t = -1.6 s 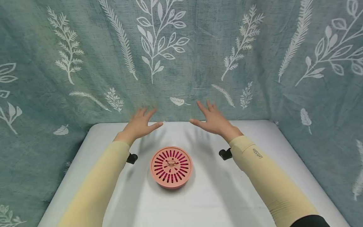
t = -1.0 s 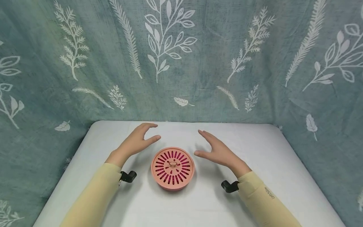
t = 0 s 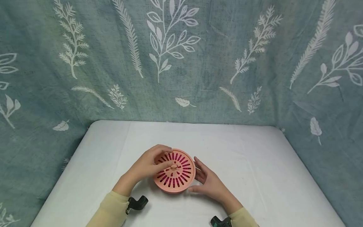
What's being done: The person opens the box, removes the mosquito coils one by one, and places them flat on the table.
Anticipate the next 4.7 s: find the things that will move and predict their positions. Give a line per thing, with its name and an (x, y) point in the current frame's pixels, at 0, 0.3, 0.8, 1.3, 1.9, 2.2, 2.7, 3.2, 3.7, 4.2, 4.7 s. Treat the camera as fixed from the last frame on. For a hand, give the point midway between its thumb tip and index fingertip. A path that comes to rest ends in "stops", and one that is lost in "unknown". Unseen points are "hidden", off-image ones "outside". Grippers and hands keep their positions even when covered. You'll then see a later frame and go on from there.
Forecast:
peach slotted round lid: (175, 170) (175, 170) (175, 170) (175, 167) (150, 153) (132, 152) (118, 157) stops
left hand: (177, 156) (181, 157) (181, 164) (180, 161) (155, 147) (138, 146) (123, 149) (122, 150) (124, 147) (142, 151) (154, 159)

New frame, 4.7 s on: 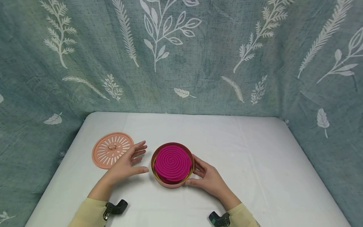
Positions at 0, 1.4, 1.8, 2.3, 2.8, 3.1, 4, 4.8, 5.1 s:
left hand: (153, 153) (162, 163) (163, 163) unknown

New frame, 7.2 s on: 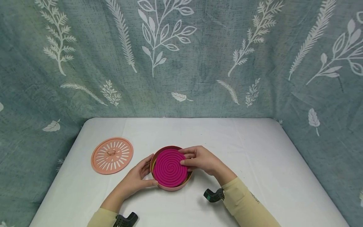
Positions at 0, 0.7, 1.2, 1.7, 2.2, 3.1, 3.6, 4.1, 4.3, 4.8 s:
magenta spiral mosquito coil: (171, 166) (172, 165) (179, 150) (190, 139) (197, 135) stops
right hand: (184, 156) (186, 153) (194, 142) (205, 134) (211, 132) (214, 131) (213, 132) (213, 133) (213, 133) (217, 135)

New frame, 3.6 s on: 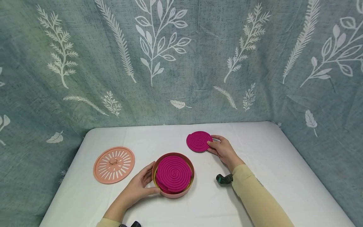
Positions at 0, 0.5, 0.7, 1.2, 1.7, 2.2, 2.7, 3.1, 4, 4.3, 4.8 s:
right hand: (213, 137) (213, 138) (213, 139) (217, 140) (219, 141) (216, 140) (210, 142) (203, 144) (187, 150) (183, 152) (180, 154)

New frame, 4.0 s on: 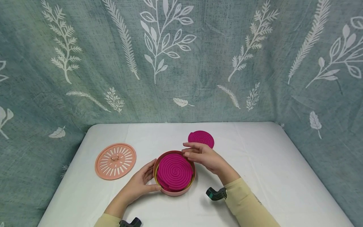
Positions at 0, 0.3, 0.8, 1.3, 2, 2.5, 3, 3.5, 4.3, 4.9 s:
magenta spiral mosquito coil: (175, 171) (175, 171) (175, 172) (175, 171) (175, 172) (175, 173) (176, 172) (175, 172) (178, 163) (189, 153)
right hand: (188, 148) (184, 151) (182, 152) (182, 152) (184, 147) (184, 149) (184, 153) (184, 158) (189, 150) (201, 142)

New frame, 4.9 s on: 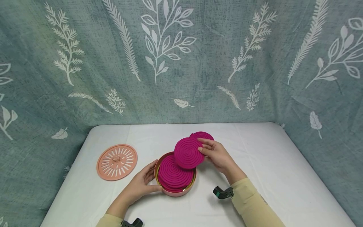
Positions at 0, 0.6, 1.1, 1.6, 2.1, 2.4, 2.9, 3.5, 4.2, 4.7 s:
magenta spiral mosquito coil: (189, 153) (205, 147) (215, 144) (223, 143) (229, 141) stops
right hand: (202, 142) (218, 138) (228, 137) (236, 136) (242, 135) (243, 135) (242, 136) (243, 138) (245, 138) (247, 138)

